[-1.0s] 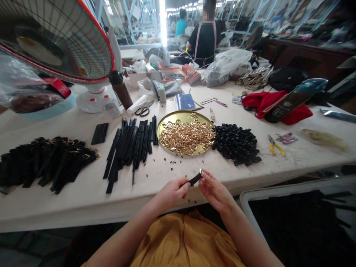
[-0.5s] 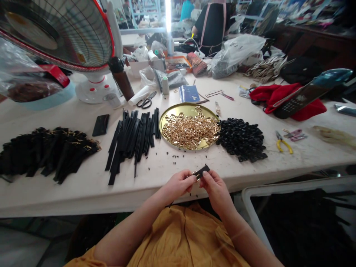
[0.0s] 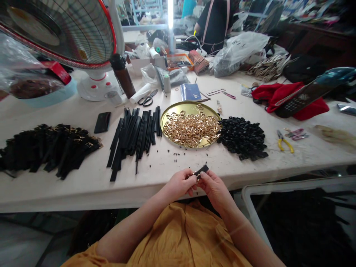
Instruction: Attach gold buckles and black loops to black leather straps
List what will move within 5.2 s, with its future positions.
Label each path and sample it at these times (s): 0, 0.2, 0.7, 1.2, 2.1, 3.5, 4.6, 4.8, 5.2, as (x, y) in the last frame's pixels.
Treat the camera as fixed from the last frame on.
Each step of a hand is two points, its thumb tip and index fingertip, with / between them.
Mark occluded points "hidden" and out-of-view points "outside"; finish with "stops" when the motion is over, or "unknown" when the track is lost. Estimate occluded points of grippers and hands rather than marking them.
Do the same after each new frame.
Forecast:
black leather strap with gold buckle: (200, 171) (201, 177) (197, 175) (212, 171) (219, 141) (193, 169) (189, 195) (186, 189) (192, 179)
left hand: (197, 178)/(196, 182) (197, 181)/(197, 184) (197, 179)/(196, 184) (200, 177)/(194, 184) (206, 163)/(204, 169) (196, 179)/(199, 172) (193, 190)/(191, 188) (196, 191)/(194, 185) (192, 187)/(194, 188)
right hand: (202, 173)/(199, 176) (200, 175)/(198, 178) (201, 174)/(198, 178) (201, 176)/(201, 177) (221, 159)/(219, 161) (201, 174)/(198, 173) (201, 186)/(203, 187) (198, 183)/(202, 181) (196, 182)/(196, 179)

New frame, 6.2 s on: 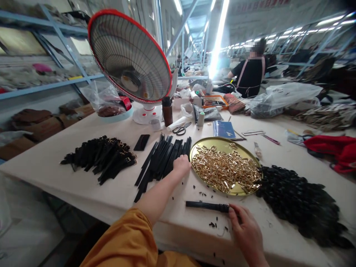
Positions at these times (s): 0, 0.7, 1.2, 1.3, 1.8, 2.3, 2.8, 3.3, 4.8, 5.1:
black leather strap: hidden (181, 181) (208, 233) (213, 233) (215, 225) (203, 218) (191, 217) (185, 231) (223, 220) (210, 240)
small black loop: hidden hidden (261, 189) (259, 189) (242, 210) (211, 234) hidden hidden (254, 200) (236, 220)
left hand: (190, 162)/(186, 159) (179, 170)/(175, 166) (225, 219)/(225, 204) (232, 222)/(232, 202) (230, 220)/(236, 215) (212, 205)/(214, 205) (200, 207)/(202, 207) (200, 214)/(198, 214) (229, 219)/(227, 220) (227, 224)/(228, 227)
right hand: (231, 211)/(230, 206) (236, 210)/(234, 204) (262, 195)/(260, 189) (258, 193)/(257, 187) (246, 211)/(246, 210) (235, 222)/(234, 218) outside/(211, 261) outside (255, 201)/(252, 194) (240, 220)/(239, 223)

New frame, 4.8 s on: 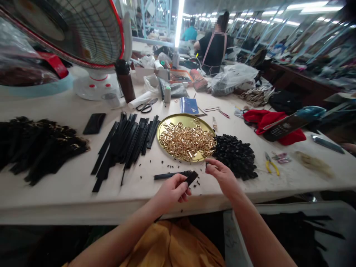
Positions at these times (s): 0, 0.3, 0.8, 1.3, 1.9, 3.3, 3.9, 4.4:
black leather strap: (184, 187) (173, 206) (172, 213) (186, 199) (172, 180) (180, 187) (187, 194) (189, 195)
gold buckle: hidden hidden hidden hidden (191, 149) (188, 191) (190, 191) (186, 201)
small black loop: (207, 165) (194, 183) (192, 188) (194, 193) hidden hidden hidden hidden
left hand: (188, 184)/(188, 186) (187, 188)/(188, 191) (186, 196)/(190, 198) (184, 203)/(188, 200) (178, 172)/(176, 179) (183, 192)/(185, 195) (184, 199)/(182, 208) (190, 201)/(184, 204)
right hand: (208, 165)/(206, 160) (197, 182)/(197, 185) (196, 187)/(194, 182) (192, 194)/(195, 181) (192, 149)/(192, 149) (184, 196)/(185, 194) (192, 193)/(192, 188) (192, 194)/(192, 200)

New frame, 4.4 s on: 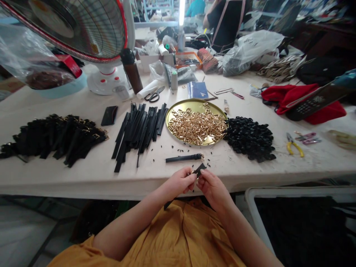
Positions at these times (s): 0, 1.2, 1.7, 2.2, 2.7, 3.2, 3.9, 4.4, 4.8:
black leather strap: (198, 171) (195, 164) (193, 169) (192, 171) (193, 164) (196, 170) (200, 177) (197, 176) (197, 175)
gold buckle: (195, 177) hidden hidden hidden hidden hidden (192, 173) (200, 173) (206, 174)
small black loop: hidden hidden (233, 142) (230, 142) (199, 162) (200, 169) (202, 177) hidden hidden
left hand: (199, 176)/(194, 179) (200, 164)/(196, 170) (198, 172)/(194, 176) (198, 173)/(194, 177) (195, 165)/(196, 170) (197, 171)/(201, 175) (196, 180)/(197, 168) (197, 181)/(195, 181) (199, 180)/(198, 178)
right hand: (201, 170)/(201, 176) (232, 143)/(236, 141) (231, 144)/(235, 141) (231, 144)/(230, 140) (203, 160)/(198, 158) (202, 167)/(195, 168) (207, 171)/(201, 176) (203, 172)/(201, 177) (200, 172)/(200, 169)

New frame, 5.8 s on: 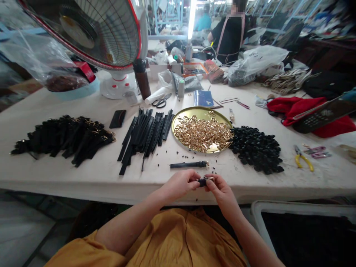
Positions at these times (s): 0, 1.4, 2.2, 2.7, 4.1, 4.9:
black leather strap: (202, 182) (187, 164) stops
black leather strap: hidden hidden (186, 185) (192, 182) (207, 184) (205, 188)
gold buckle: (210, 179) (206, 163) stops
small black loop: hidden hidden hidden (236, 147) (210, 180) (207, 187)
left hand: (200, 184)/(201, 182) (157, 138)/(156, 139) (200, 175)/(203, 179) (206, 168)/(209, 171) (204, 187)/(206, 196) (204, 190)/(204, 199)
right hand: (206, 181)/(205, 178) (212, 164)/(211, 158) (211, 172)/(210, 173) (237, 149)/(238, 147) (212, 182)/(212, 179) (210, 188)/(210, 186)

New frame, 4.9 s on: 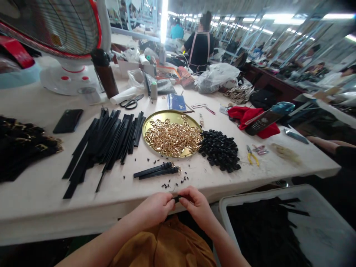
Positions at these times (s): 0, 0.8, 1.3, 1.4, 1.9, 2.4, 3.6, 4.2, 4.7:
black leather strap: (176, 199) (177, 189) (178, 181) (176, 180) (177, 177) (177, 187) (171, 170) (163, 172) (161, 188)
gold buckle: hidden hidden hidden hidden hidden hidden (189, 146) (177, 169) (174, 189)
small black loop: (178, 198) (202, 173) (218, 136) hidden hidden hidden hidden hidden hidden
small black loop: hidden hidden hidden hidden (207, 145) (181, 185) hidden hidden hidden
left hand: (175, 202)/(175, 212) (176, 191)/(176, 201) (176, 182)/(175, 193) (175, 181)/(174, 191) (176, 178)/(178, 188) (174, 191)/(174, 202) (168, 173)/(168, 182) (167, 176)/(167, 179) (164, 187)/(165, 195)
right hand: (181, 199)/(181, 196) (198, 176)/(197, 174) (217, 138)/(217, 138) (216, 136)/(216, 137) (208, 143)/(206, 143) (183, 182)/(180, 180) (188, 147)/(190, 149) (178, 166)/(179, 168) (174, 189)/(174, 181)

